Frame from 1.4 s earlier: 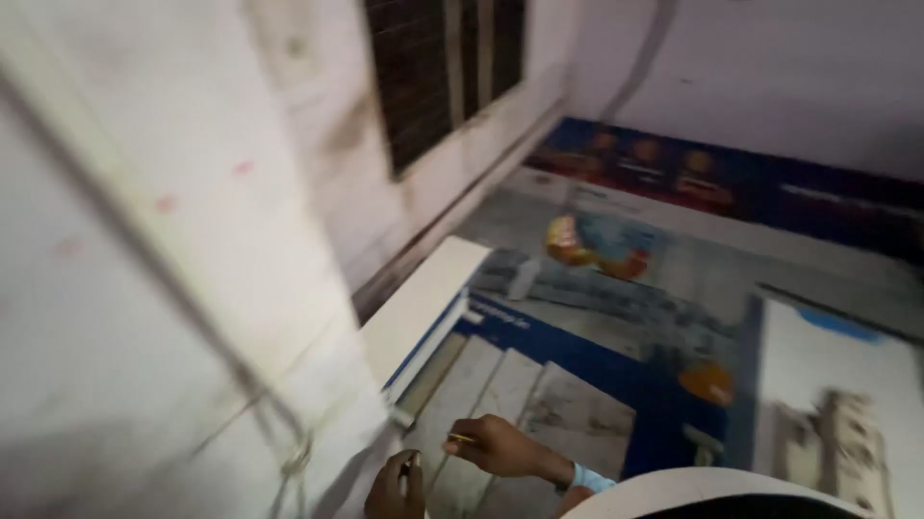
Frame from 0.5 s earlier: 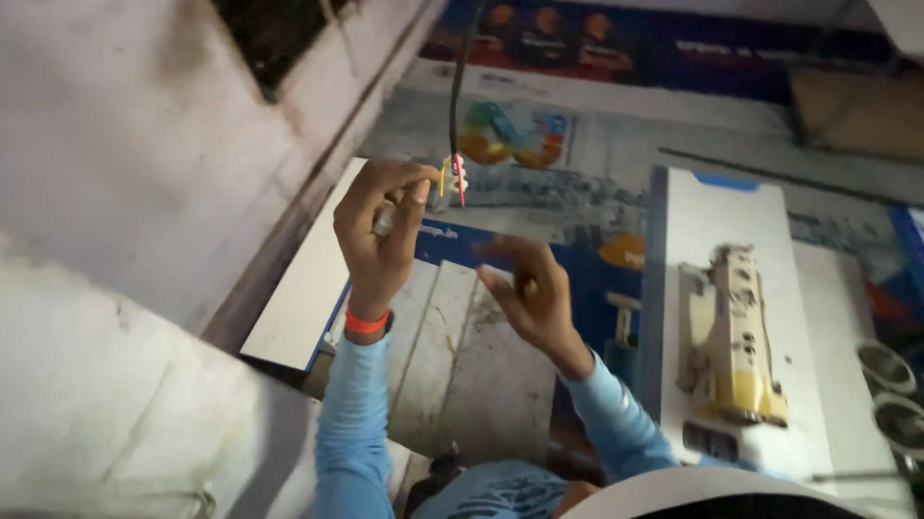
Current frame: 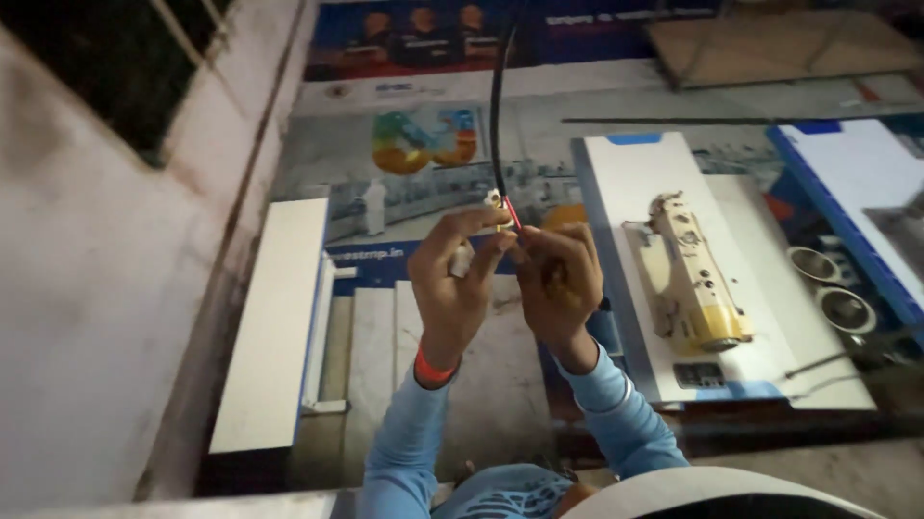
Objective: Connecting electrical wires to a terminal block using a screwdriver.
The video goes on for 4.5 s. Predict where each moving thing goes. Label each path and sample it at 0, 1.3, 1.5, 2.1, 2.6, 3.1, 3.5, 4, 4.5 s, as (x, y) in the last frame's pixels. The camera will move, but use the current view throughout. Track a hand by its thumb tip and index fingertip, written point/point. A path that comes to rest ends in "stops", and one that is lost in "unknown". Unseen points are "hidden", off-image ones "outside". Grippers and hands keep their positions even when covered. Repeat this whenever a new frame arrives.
yellow screwdriver: (554, 274) (595, 303) (599, 319) (604, 318) (619, 306) (600, 306) (588, 304) (589, 322) (626, 296)
black cable with colored wires: (495, 108) (550, 139) (521, 138) (488, 115) (480, 98) (462, 92) (420, 108) (405, 102) (444, 92)
white wired terminal block: (497, 206) (555, 239) (546, 238) (543, 232) (542, 233) (529, 233) (518, 237) (527, 256) (554, 259)
spare white terminal block: (461, 261) (487, 286) (487, 284) (492, 290) (492, 279) (488, 284) (472, 281) (470, 275) (499, 303)
left hand: (505, 230)/(492, 212) (541, 286)/(542, 269) (540, 280)/(538, 265) (537, 279)/(528, 271) (539, 270)/(533, 265) (534, 271)/(530, 266) (518, 266)/(508, 251) (506, 276)/(515, 269) (559, 299)/(552, 285)
right hand: (514, 244)/(531, 232) (566, 281)/(538, 279) (570, 289)/(543, 289) (568, 266)/(567, 258) (572, 284)/(565, 271) (560, 273)/(556, 272) (549, 281)/(545, 275) (558, 290)/(559, 275) (575, 276)/(572, 239)

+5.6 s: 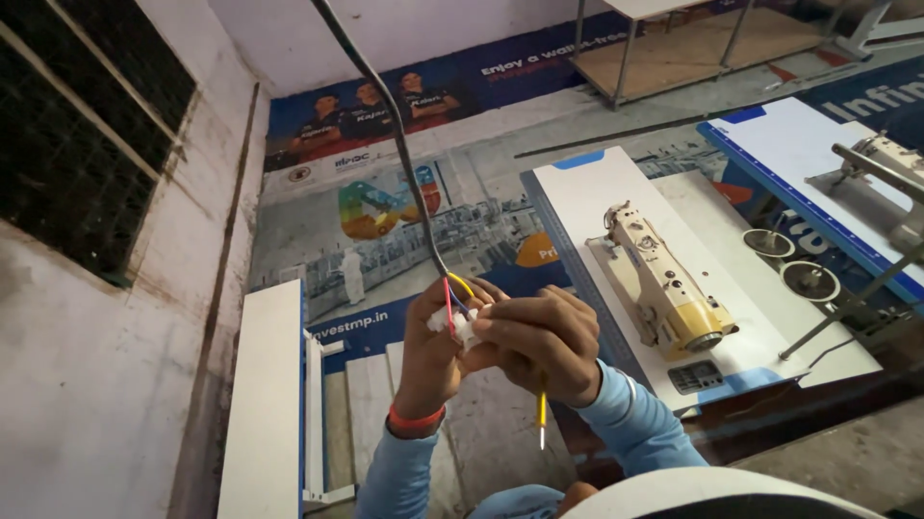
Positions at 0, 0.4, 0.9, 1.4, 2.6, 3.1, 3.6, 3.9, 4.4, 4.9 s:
yellow screwdriver: (541, 401) (594, 341) (574, 352) (632, 310) (595, 308) hidden hidden hidden hidden (538, 351)
black cable with colored wires: (400, 141) (388, 146) (400, 153) (418, 150) (430, 157) hidden hidden hidden (402, 136) (421, 126)
white wired terminal block: (468, 329) (511, 304) (492, 289) (489, 289) hidden hidden hidden hidden hidden hidden
spare white terminal block: (439, 320) (438, 322) (425, 334) hidden hidden hidden hidden hidden hidden hidden
left hand: (471, 321)/(479, 308) (485, 303)/(478, 303) (476, 301)/(452, 289) (513, 320)/(505, 304) (488, 309)/(497, 290) (490, 273)/(490, 253) (467, 258)/(459, 244) (458, 261)/(452, 239) (453, 301)/(459, 282) (459, 318)/(465, 295)
right hand: (467, 356)/(483, 321) (537, 311)/(547, 285) (523, 294)/(530, 291) (573, 291)/(574, 284) (531, 297)/(529, 285) unknown

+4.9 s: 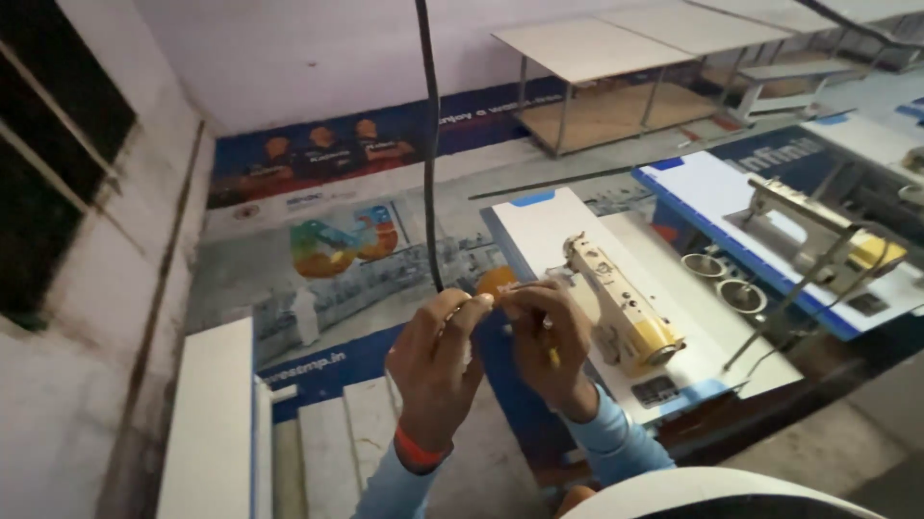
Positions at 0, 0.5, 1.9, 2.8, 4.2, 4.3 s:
yellow screwdriver: (550, 346) (573, 315) (587, 343) (570, 380) (548, 381) (557, 380)
black cable with colored wires: (430, 147) (421, 170) (440, 203) (438, 203) (429, 170) (429, 166)
left hand: (471, 325)/(480, 298) (472, 331)/(481, 313) (484, 343)/(494, 333) (498, 338)/(495, 326) (484, 329)/(488, 313) (482, 329)/(487, 315)
right hand: (516, 298)/(517, 290) (506, 311)/(510, 320) (524, 352)/(535, 344) (524, 321)/(523, 311) (514, 307)/(523, 305) (512, 310)/(523, 306)

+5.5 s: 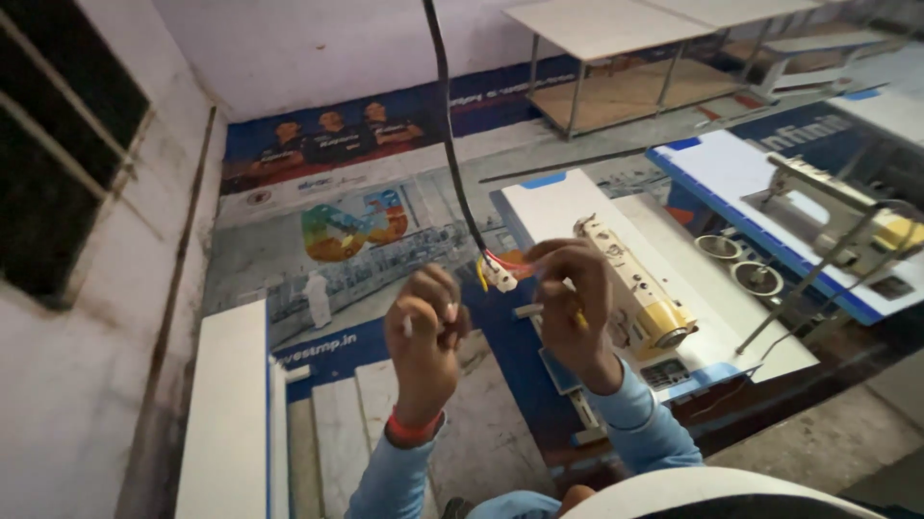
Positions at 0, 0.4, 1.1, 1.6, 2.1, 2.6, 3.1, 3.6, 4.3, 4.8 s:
yellow screwdriver: (579, 317) (537, 329) (485, 300) (531, 288) (531, 340) (531, 333) (534, 330) (528, 324) (542, 307) (535, 312)
black cable with colored wires: (448, 133) (423, 169) (373, 162) (397, 162) (417, 194) (423, 198) (411, 194) (404, 183) (420, 143) (417, 134)
white wired terminal block: (500, 274) (465, 282) (403, 260) (458, 291) (471, 300) (474, 303) (473, 304) (469, 302) (480, 305) (482, 297)
spare white terminal block: hidden (422, 335) (382, 308) (418, 317) (442, 327) (451, 333) (446, 336) (445, 335) (465, 328) (457, 327)
left hand: (416, 304)/(453, 312) (386, 320)/(430, 326) (370, 275)/(362, 242) (445, 302)/(432, 296) (462, 331)/(475, 282) (485, 336)/(477, 289) (480, 336)/(468, 293) (482, 332)/(464, 292) (481, 323)/(481, 288) (487, 321)/(479, 287)
right hand: (544, 274)/(545, 270) (524, 334)/(536, 308) (439, 300)/(443, 258) (515, 279)/(507, 301) (544, 351)/(557, 326) (539, 356)/(554, 324) (543, 373)/(557, 311) (544, 348)/(554, 314) (562, 317)/(560, 298) (561, 315)/(543, 300)

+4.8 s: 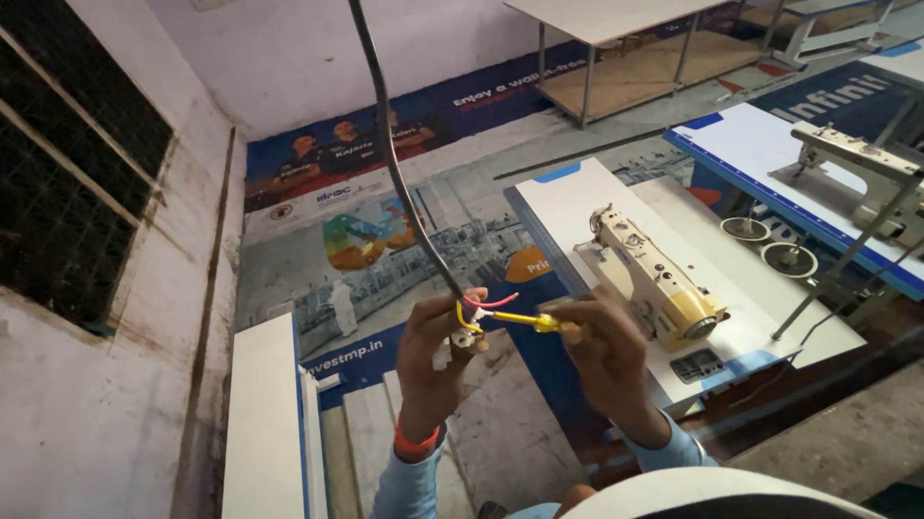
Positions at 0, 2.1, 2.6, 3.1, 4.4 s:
yellow screwdriver: (537, 321) (578, 354) (569, 362) (562, 359) (574, 314)
black cable with colored wires: (388, 156) hidden hidden hidden (437, 156)
white wired terminal block: (471, 317) hidden hidden hidden (497, 311)
right hand: (564, 324)/(546, 309) (606, 374)/(589, 356) (591, 382)/(583, 357) (583, 383)/(576, 350) (588, 324)/(591, 305)

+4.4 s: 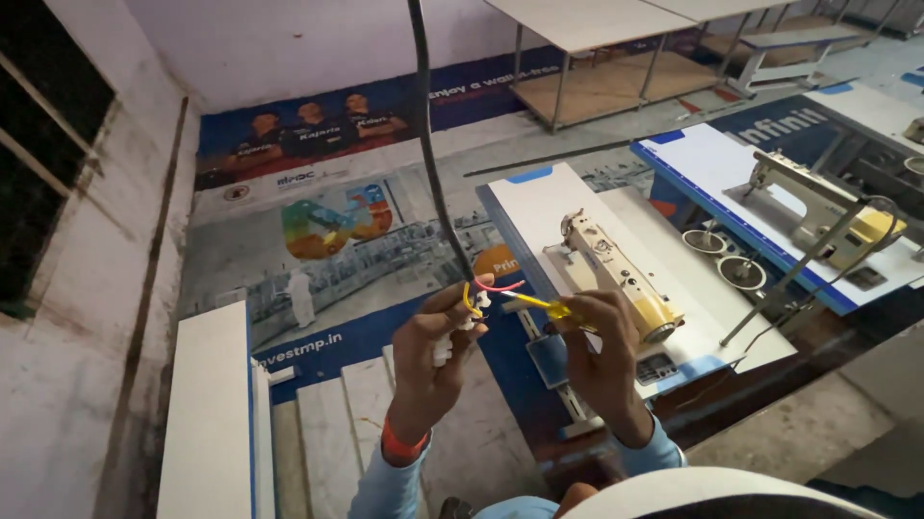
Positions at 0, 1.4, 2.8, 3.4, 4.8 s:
yellow screwdriver: (549, 307) (541, 330) (564, 337) (556, 320) (567, 328)
white wired terminal block: (478, 301) (475, 307) (490, 306) (481, 302) (491, 318)
right hand: (561, 317)/(566, 299) (495, 305)/(498, 291) (504, 304)/(512, 292) (507, 301)/(508, 295) (500, 310)/(504, 296)

